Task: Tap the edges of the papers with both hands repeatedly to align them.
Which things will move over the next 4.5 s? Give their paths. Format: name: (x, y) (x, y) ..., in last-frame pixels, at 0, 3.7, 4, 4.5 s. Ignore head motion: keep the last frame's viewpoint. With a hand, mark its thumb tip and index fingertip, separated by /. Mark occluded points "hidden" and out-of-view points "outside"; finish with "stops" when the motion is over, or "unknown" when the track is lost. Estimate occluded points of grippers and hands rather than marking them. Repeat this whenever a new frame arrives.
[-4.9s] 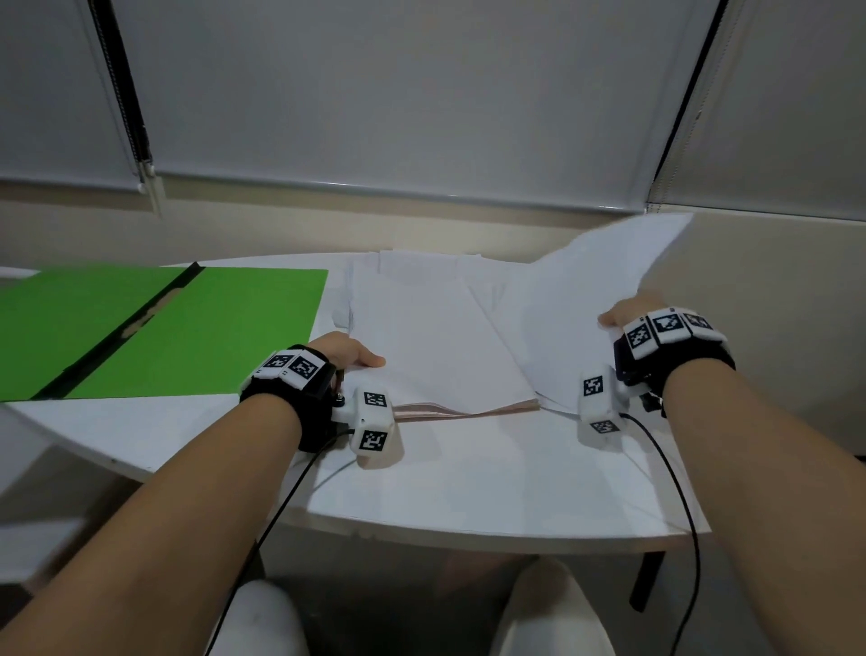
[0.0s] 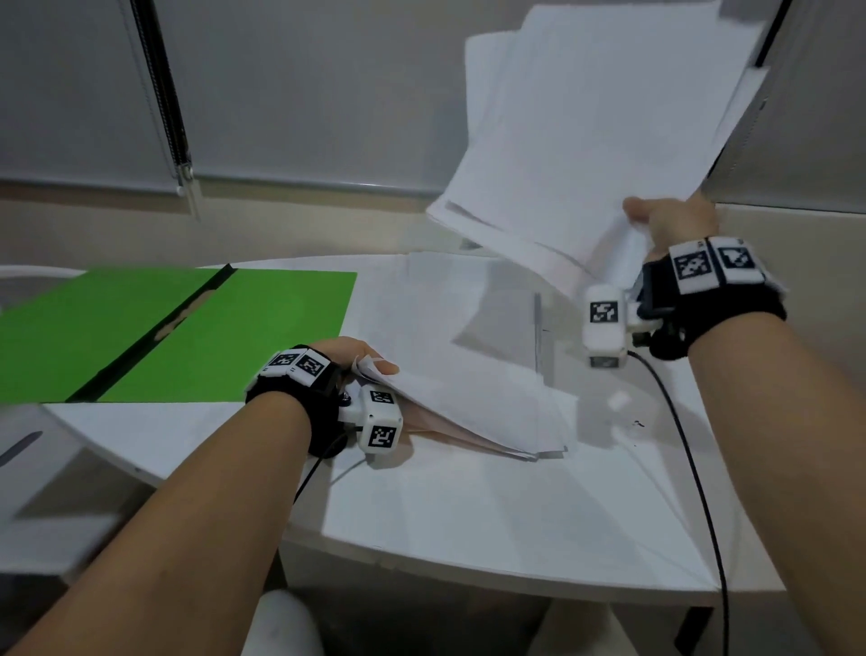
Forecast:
stack of white papers: (453, 365) (472, 388) (485, 397) (470, 394)
left hand: (393, 374)/(386, 375) (380, 316)/(413, 359) (396, 394)/(395, 393) (396, 391)/(395, 395)
right hand: (622, 205)/(653, 209) (575, 403)/(585, 414) (590, 378)/(601, 403) (578, 413)/(566, 391)

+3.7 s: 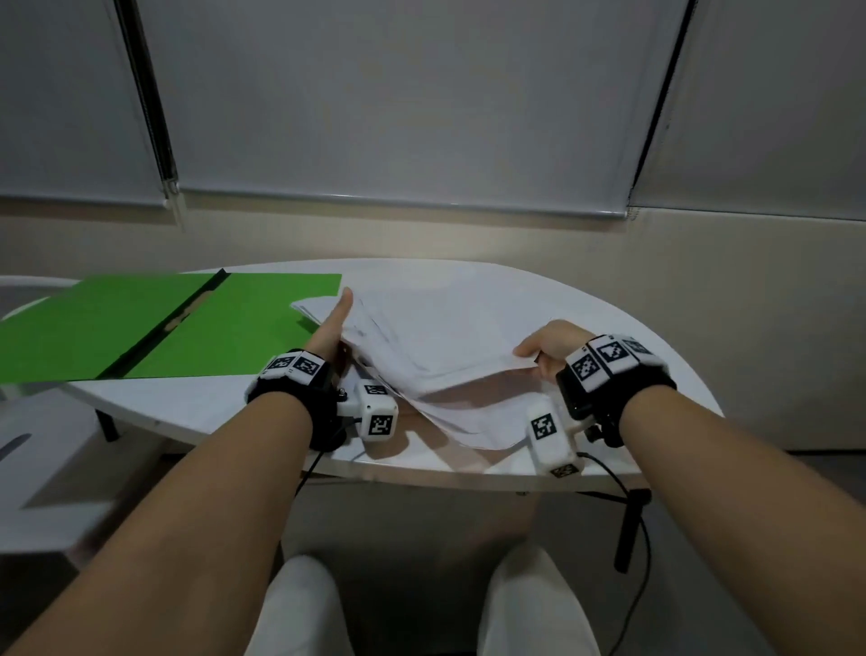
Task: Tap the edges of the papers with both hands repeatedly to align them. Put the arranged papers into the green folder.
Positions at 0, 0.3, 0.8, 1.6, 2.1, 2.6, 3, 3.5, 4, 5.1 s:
stack of white papers: (433, 349) (444, 358) (433, 359) (476, 181) (477, 212) (478, 183) (466, 207) (468, 216) (470, 203) (462, 236)
left hand: (356, 295)/(385, 330) (372, 360)/(371, 360) (372, 359)/(371, 362) (400, 226)/(396, 195) (420, 171)/(400, 153) (428, 176)/(414, 151) (417, 138)/(400, 122) (422, 172)/(404, 153) (421, 164)/(389, 157) (420, 90)/(396, 51)
right hand: (515, 358)/(520, 361) (523, 335)/(537, 359) (520, 368)/(512, 355) (524, 213)/(545, 228) (524, 198)/(545, 189) (564, 139)/(582, 148) (587, 63)/(577, 92) outside/(548, 91) (618, 93)/(549, 112) (559, 77)/(565, 71)

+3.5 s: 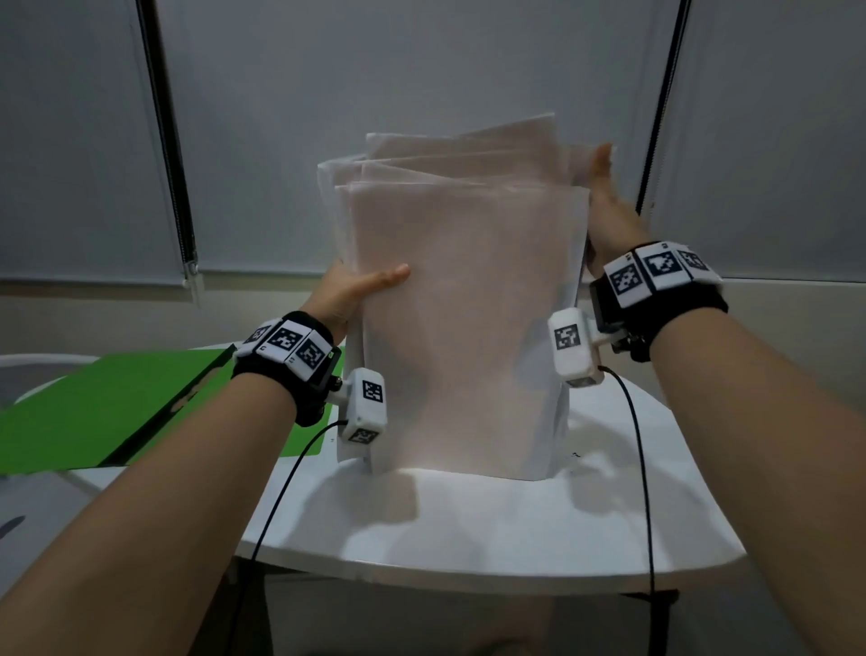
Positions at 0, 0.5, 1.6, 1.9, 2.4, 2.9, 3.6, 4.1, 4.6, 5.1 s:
stack of white papers: (463, 308) (465, 294) (458, 325) (462, 327) (466, 328) (473, 330) (462, 321) (469, 297) (461, 328) (469, 327)
left hand: (418, 274)/(403, 250) (419, 260)/(389, 252) (416, 203)/(394, 173) (406, 187)/(393, 166) (408, 299)/(403, 275) (420, 373)/(414, 346) (404, 293)/(387, 263) (425, 293)/(403, 271) (411, 340)/(406, 316) (411, 315)/(407, 290)
right hand: (612, 124)/(532, 200) (593, 206)/(535, 211) (541, 186)/(547, 179) (543, 185)/(580, 158) (533, 259)/(530, 250) (514, 309)/(519, 308) (511, 320)/(524, 297) (500, 333)/(513, 317) (515, 341)/(521, 327) (516, 338)/(530, 320)

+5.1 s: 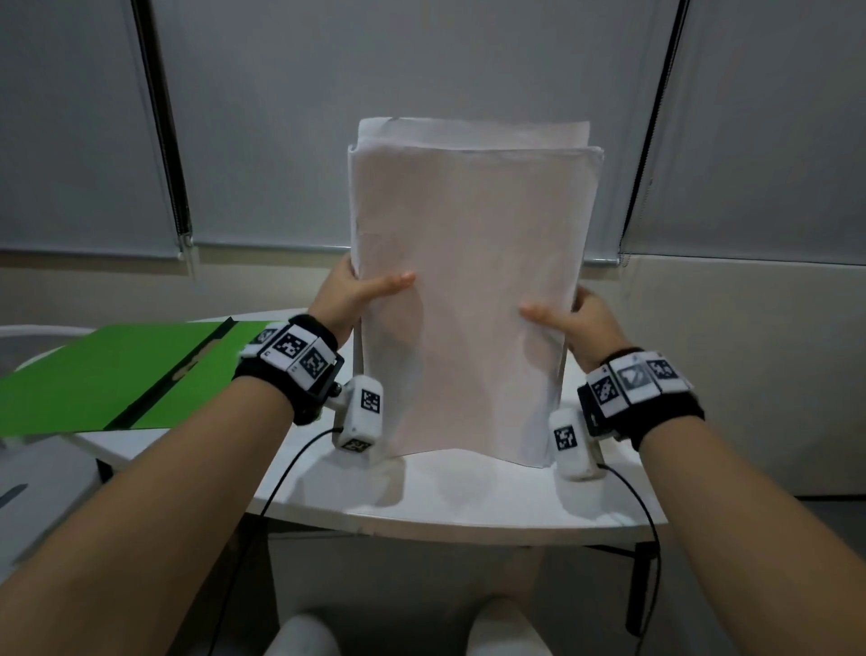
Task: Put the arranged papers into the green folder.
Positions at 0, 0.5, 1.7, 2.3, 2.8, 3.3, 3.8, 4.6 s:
stack of white papers: (468, 295) (469, 299) (455, 289) (451, 281) (447, 316) (457, 313) (459, 348) (469, 319)
left hand: (412, 282)/(408, 259) (417, 301)/(411, 272) (354, 279)/(356, 262) (342, 276)/(337, 260) (337, 298)/(346, 294) (365, 306)/(368, 287) (368, 346)/(363, 318) (432, 263)/(387, 158)
right hand: (514, 306)/(527, 289) (511, 307)/(522, 290) (576, 280)/(660, 241) (579, 288)/(594, 255) (564, 323)/(560, 308) (554, 314)/(561, 289) (552, 353)/(562, 330) (536, 273)/(543, 254)

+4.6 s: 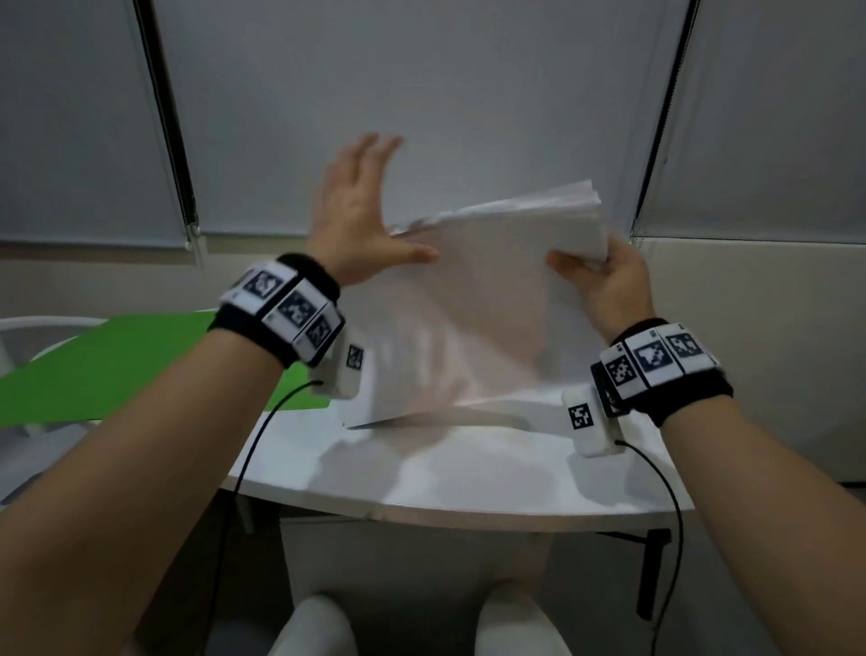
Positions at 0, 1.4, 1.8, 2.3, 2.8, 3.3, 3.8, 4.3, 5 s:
stack of white papers: (476, 304) (485, 260) (468, 279) (469, 283) (474, 264) (467, 277) (456, 305) (472, 308) (469, 287)
left hand: (439, 246)/(390, 137) (436, 162)/(409, 142) (429, 184)/(351, 140) (392, 120)/(390, 121) (428, 250)/(416, 230) (422, 300)/(409, 278) (404, 247)/(398, 236) (386, 276)/(380, 262) (386, 300)/(382, 282)
right hand: (546, 255)/(554, 235) (578, 139)/(580, 150) (550, 219)/(606, 153) (585, 127)/(579, 120) (527, 229)/(539, 229) (519, 274)/(527, 266) (506, 245)/(518, 218) (565, 292)/(570, 278) (544, 309)/(549, 298)

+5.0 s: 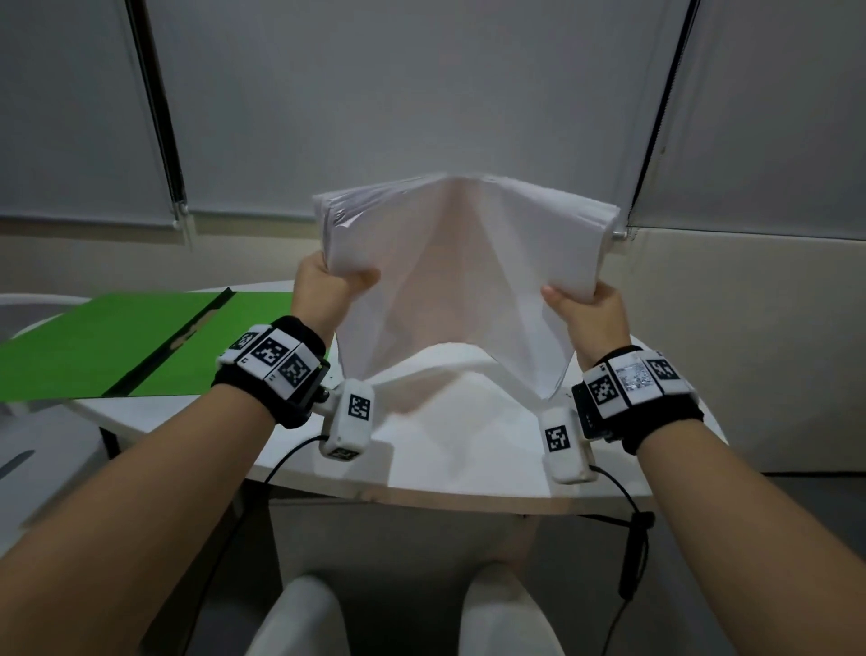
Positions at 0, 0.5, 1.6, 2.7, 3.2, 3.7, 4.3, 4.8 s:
stack of white papers: (463, 271) (456, 275) (470, 265) (473, 265) (479, 228) (469, 257) (473, 258) (456, 193)
left hand: (379, 282)/(374, 263) (432, 231)/(423, 136) (425, 228)/(385, 193) (399, 150)/(379, 140) (427, 248)/(414, 232) (419, 312)/(416, 289) (418, 289)/(411, 271) (407, 218)/(397, 205)
right hand: (538, 295)/(543, 283) (533, 224)/(533, 235) (535, 217)/(570, 198) (578, 128)/(603, 116) (545, 213)/(553, 210) (519, 273)/(526, 275) (521, 274)/(528, 277) (518, 273)/(515, 275)

